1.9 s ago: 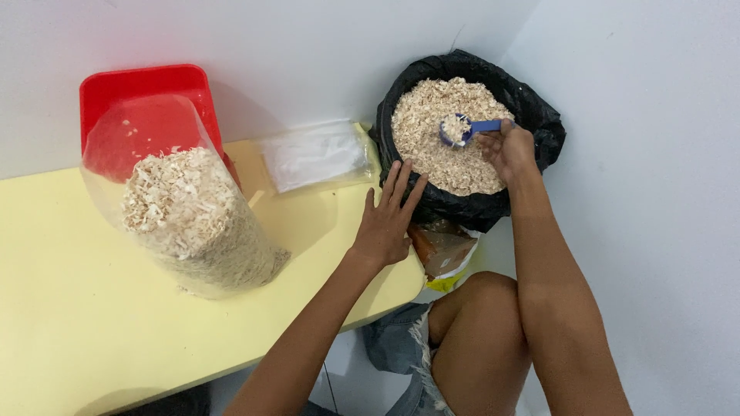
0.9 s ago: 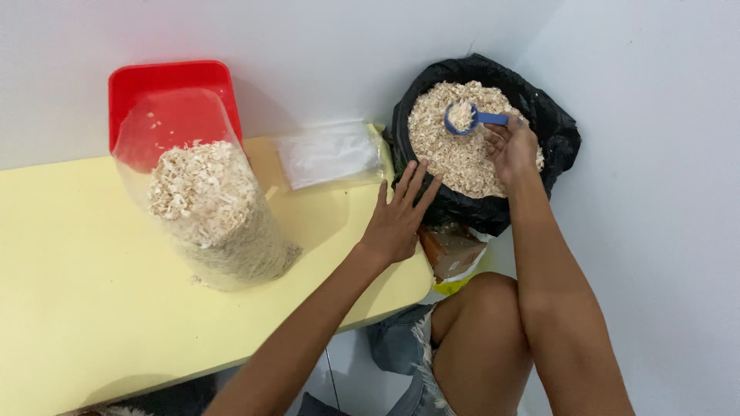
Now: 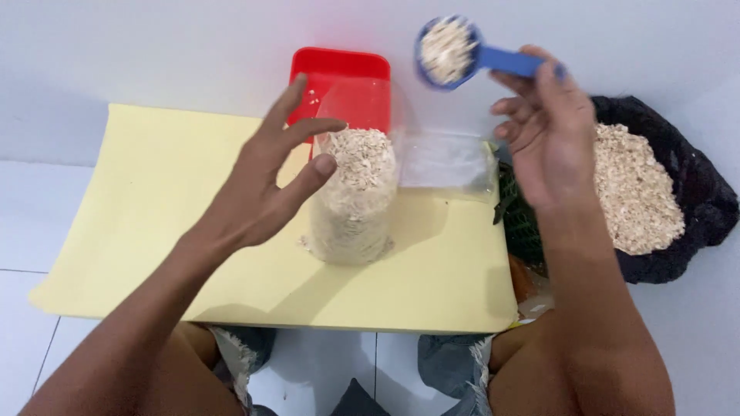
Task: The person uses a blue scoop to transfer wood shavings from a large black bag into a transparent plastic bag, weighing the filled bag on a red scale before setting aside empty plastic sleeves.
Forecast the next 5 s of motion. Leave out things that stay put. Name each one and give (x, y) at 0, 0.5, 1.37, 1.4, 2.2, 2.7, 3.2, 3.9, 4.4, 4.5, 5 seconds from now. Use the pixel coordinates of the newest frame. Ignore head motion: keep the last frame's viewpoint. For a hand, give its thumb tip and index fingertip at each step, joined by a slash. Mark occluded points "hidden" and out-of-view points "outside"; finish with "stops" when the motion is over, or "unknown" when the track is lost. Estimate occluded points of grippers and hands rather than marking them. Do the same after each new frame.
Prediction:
blue plastic scoop: (472, 55) (388, 134) (364, 143) (366, 140) (531, 67) (580, 177) (615, 160) (607, 162) (613, 152) (627, 130) (514, 68)
left hand: (333, 162)/(343, 129) (320, 161)/(314, 107) (314, 156)/(309, 103) (313, 155)/(308, 102) (360, 188)/(350, 117) (548, 269)/(584, 212) (511, 271)/(561, 211) (511, 273)/(558, 211) (505, 268)/(553, 218) (508, 270)/(536, 223) (416, 160)/(399, 90)
right hand: (548, 69)/(527, 47) (445, 135)/(437, 122) (422, 162)/(399, 143) (420, 164)/(397, 146) (620, 89)/(604, 66) (624, 154)/(613, 161) (644, 151)/(625, 153) (652, 183)/(636, 180) (672, 169)/(651, 163) (687, 151)/(666, 144) (600, 87)/(565, 68)

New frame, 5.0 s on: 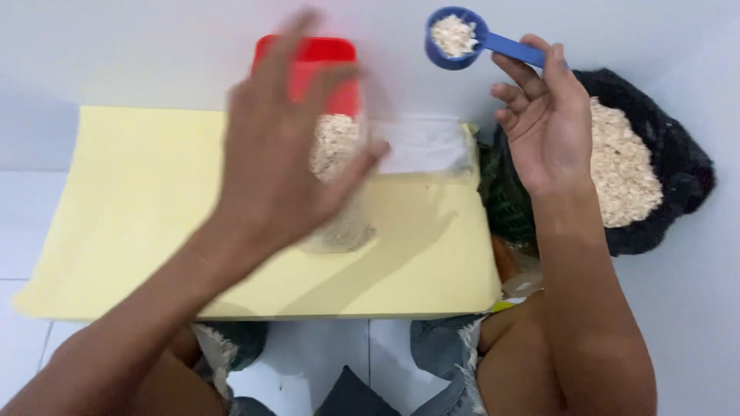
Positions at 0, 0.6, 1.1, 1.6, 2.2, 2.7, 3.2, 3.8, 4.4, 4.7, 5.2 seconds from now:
blue plastic scoop: (478, 40) (310, 127) (308, 133) (320, 120) (599, 55) (591, 132) (578, 140) (589, 139) (592, 131) (594, 80) (401, 57)
left hand: (378, 142)/(354, 69) (282, 150)/(262, 103) (284, 150)/(262, 101) (285, 143)/(262, 96) (419, 202)/(431, 129) (510, 252)/(543, 196) (495, 247)/(534, 195) (494, 249)/(534, 196) (491, 250)/(537, 199) (474, 231)/(477, 228) (273, 116)/(231, 70)
right hand: (564, 55)/(530, 39) (356, 126)/(340, 111) (355, 142)/(336, 127) (364, 137)/(345, 121) (666, 73)/(647, 56) (624, 124)/(611, 122) (604, 129)/(581, 135) (633, 157)/(614, 151) (648, 143)/(625, 137) (660, 99)/(630, 85) (477, 64)/(454, 42)

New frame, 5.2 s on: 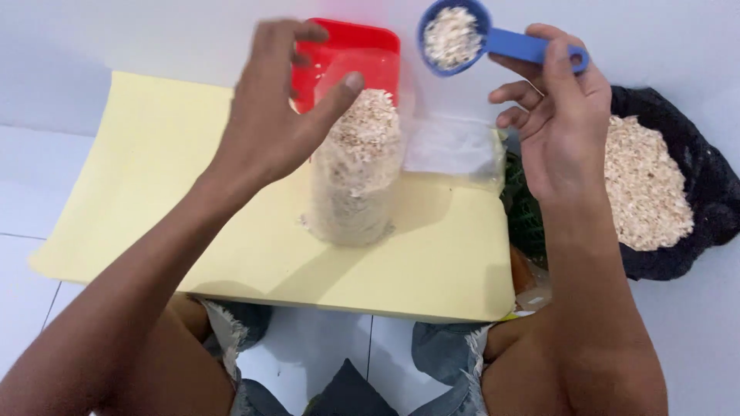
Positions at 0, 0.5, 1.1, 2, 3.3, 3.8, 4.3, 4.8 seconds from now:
blue plastic scoop: (480, 40) (378, 91) (375, 119) (615, 55) (618, 165) (629, 150) (662, 118) (450, 48)
left hand: (350, 86)/(316, 36) (313, 95)/(321, 64) (313, 93)/(321, 56) (432, 119)/(405, 133) (526, 249)/(580, 203) (526, 252)/(577, 205) (506, 266)/(558, 229) (366, 150)/(355, 89)
right hand: (564, 52)/(536, 30) (407, 97)/(400, 84) (419, 97)/(408, 92) (702, 65)/(679, 61) (660, 167)/(641, 172) (672, 171)/(654, 168) (721, 137)/(699, 132) (538, 42)/(504, 30)

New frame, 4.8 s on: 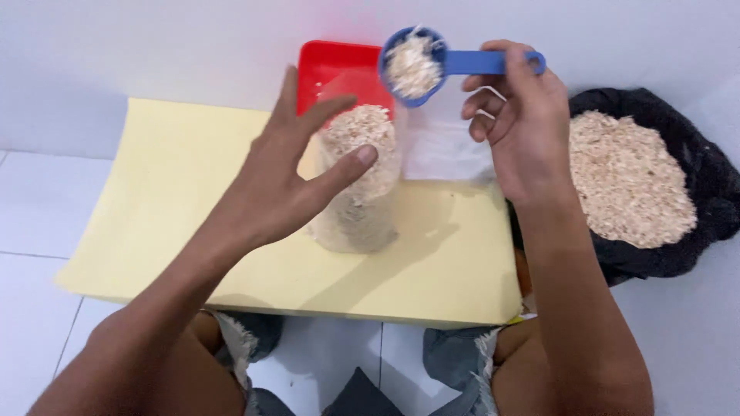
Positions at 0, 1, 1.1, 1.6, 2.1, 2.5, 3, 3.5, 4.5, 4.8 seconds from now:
blue plastic scoop: (439, 65) (396, 84) (467, 55) (635, 155) (576, 178) stops
transparent plastic bag of wood shavings: (358, 173) (358, 173) (358, 173) (358, 173) (363, 167) (363, 156) (354, 156) (349, 160) (346, 150) (348, 152)
left hand: (364, 160)/(353, 104) (313, 158)/(295, 85) (316, 172)/(291, 89) (317, 233)/(321, 169) (340, 242)/(344, 177) (343, 238)/(340, 152) (348, 234)/(331, 135) (346, 228)/(325, 126) (347, 215)/(331, 142) (347, 211)/(328, 132)
right hand: (521, 56)/(490, 46) (449, 73)/(436, 62) (541, 53)/(523, 38) (649, 148)/(652, 146) (406, 236)/(420, 151) (364, 241)/(369, 173) (359, 239)/(375, 163) (352, 239)/(376, 157) (350, 224)/(375, 155) (346, 228)/(379, 151)

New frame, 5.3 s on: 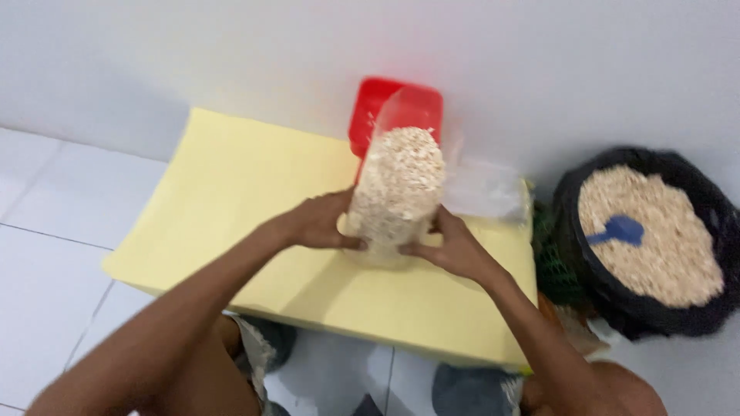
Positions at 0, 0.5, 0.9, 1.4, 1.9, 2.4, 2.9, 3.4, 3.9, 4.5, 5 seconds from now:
transparent plastic bag of wood shavings: (398, 188) (438, 25) (429, 41) (414, 51) (407, 51) (410, 51) (418, 49) (473, 52) (406, 205) (392, 184) (404, 193)
left hand: (366, 246)/(367, 195) (408, 123)/(367, 45) (408, 122)/(370, 63) (404, 128)/(363, 76) (399, 126)/(356, 76) (398, 130)/(346, 73) (416, 132)/(365, 72) (416, 173)/(395, 76) (377, 262)/(385, 180) (368, 250)/(368, 169) (338, 294)/(330, 286)
right hand: (401, 251)/(415, 202) (449, 103)/(474, 68) (438, 103)/(457, 68) (430, 114)/(446, 77) (414, 130)/(443, 89) (418, 136)/(447, 92) (421, 138)/(444, 87) (453, 176)/(461, 143) (402, 256)/(416, 183) (398, 251)/(413, 179) (551, 201)/(552, 160)

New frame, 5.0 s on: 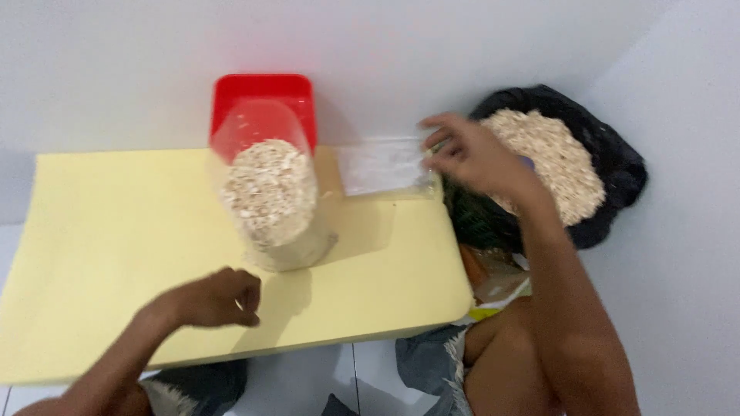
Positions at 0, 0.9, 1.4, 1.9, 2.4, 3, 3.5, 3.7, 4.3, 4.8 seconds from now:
blue plastic scoop: (527, 163) (570, 151) (562, 159) (549, 156) (552, 153) (563, 150) (562, 116) (516, 86) (254, 169) (239, 198)
left hand: (255, 318)/(247, 311) (491, 252)/(514, 192) (478, 252)/(513, 195) (474, 251)/(510, 194) (474, 252)/(510, 194) (470, 257)/(509, 197) (480, 234)/(507, 193) (341, 168)/(326, 129) (220, 198)/(209, 152) (214, 200)/(207, 152)
right hand: (434, 164)/(425, 122) (574, 138)/(573, 138) (562, 143)/(563, 147) (594, 157)/(589, 158) (592, 161)/(580, 156) (602, 161)/(590, 157) (609, 128)/(599, 127) (573, 89)/(557, 82) (304, 146)/(291, 130) (285, 179)/(272, 170)

